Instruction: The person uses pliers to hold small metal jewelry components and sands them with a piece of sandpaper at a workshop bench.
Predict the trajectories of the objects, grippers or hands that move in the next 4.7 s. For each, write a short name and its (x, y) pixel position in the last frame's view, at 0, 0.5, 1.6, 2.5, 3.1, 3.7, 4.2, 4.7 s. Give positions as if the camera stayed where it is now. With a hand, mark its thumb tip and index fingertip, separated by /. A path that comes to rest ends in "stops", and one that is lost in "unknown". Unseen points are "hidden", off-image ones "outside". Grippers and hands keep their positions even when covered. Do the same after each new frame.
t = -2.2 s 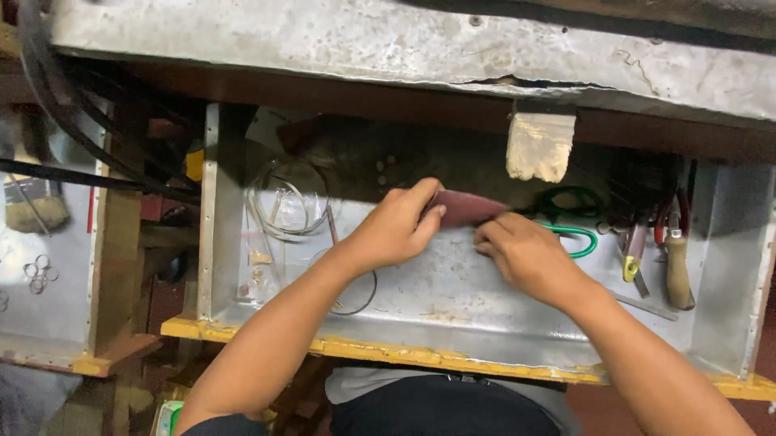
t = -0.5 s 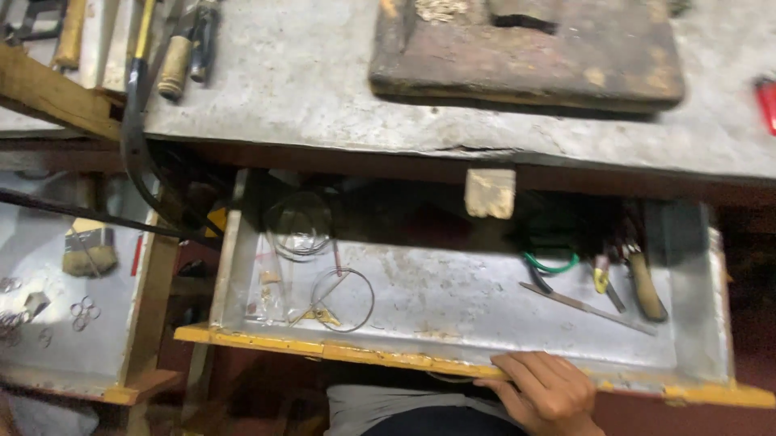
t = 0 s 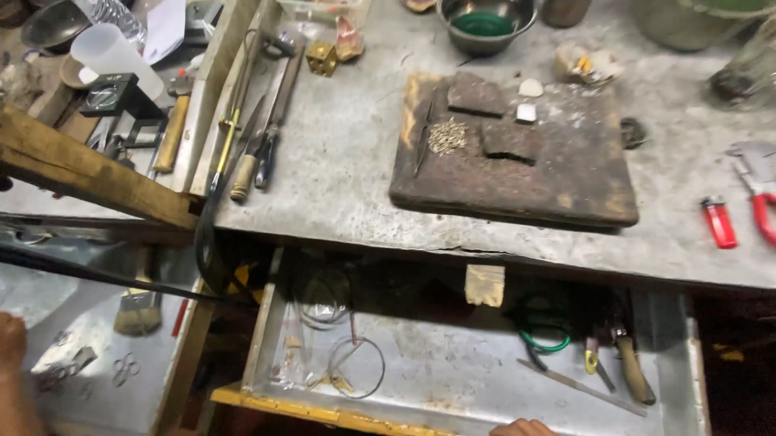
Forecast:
dark red sandpaper piece: (446, 313) (446, 313) (446, 313) (453, 332) (456, 324) stops
right hand: (487, 419)/(496, 398) outside (495, 401)/(483, 382) (460, 330)/(458, 331) (462, 349)/(473, 335) (462, 332)/(459, 329) (461, 331)/(457, 330) (460, 337)/(465, 335)

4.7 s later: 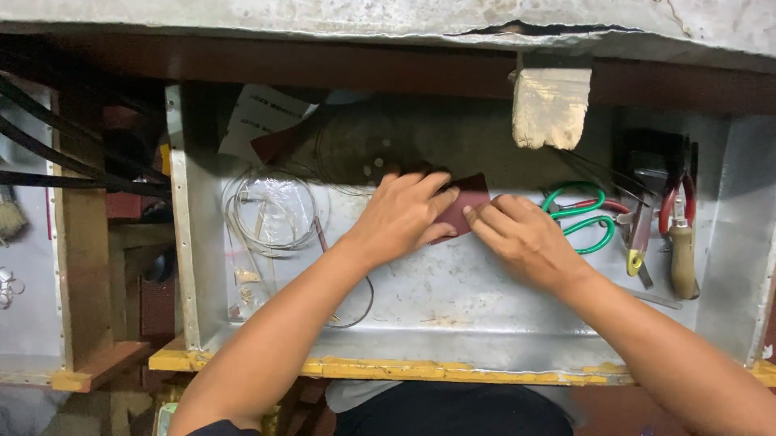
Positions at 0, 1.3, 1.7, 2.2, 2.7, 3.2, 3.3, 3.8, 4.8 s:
small metal jewelry piece: (467, 211) (468, 210) (460, 219) (457, 227) (458, 225) (452, 234) (470, 207) (468, 212) (464, 222)
left hand: (446, 231)/(453, 196) (413, 266)/(438, 193) (437, 220)/(447, 209) (436, 219)/(439, 190) (433, 224)/(460, 201) (433, 230)/(461, 199) (437, 232)/(463, 195) stops
right hand: (472, 228)/(478, 224) (485, 216)/(477, 217) (465, 241)/(466, 230) (465, 241)/(466, 235) (463, 252)/(474, 238) (458, 253)/(460, 239) (471, 234)/(476, 225) (468, 237)/(473, 224) (466, 242)/(474, 228)

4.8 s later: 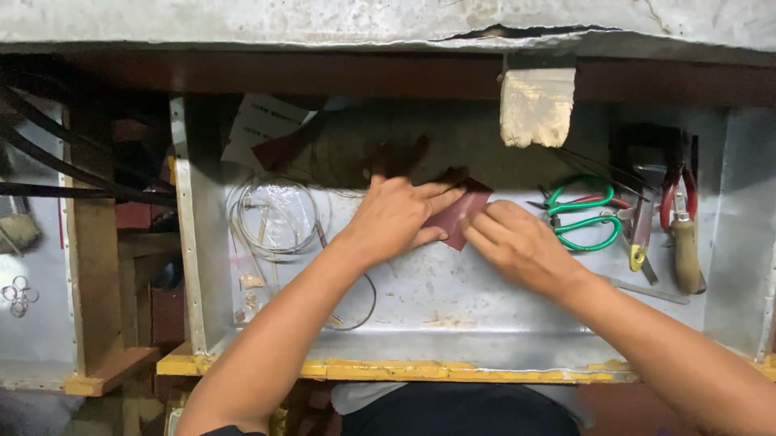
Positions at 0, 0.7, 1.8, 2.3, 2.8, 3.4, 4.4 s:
dark red sandpaper piece: (460, 212) (460, 213) (459, 211) (460, 212) (459, 215) (456, 213) (482, 187)
small metal jewelry piece: (464, 220) (460, 219) hidden hidden hidden hidden (498, 252)
left hand: (441, 234)/(457, 194) (440, 235)/(458, 194) (439, 234)/(457, 195) (440, 233)/(457, 193) (440, 234)/(458, 193) (443, 234)/(456, 193) (500, 264)/(504, 240)
right hand: (466, 240)/(474, 226) (471, 223)/(473, 218) (475, 233)/(480, 226) (472, 244)/(478, 234) (470, 242)/(473, 236) (475, 227)/(482, 221) (501, 249)/(505, 270)

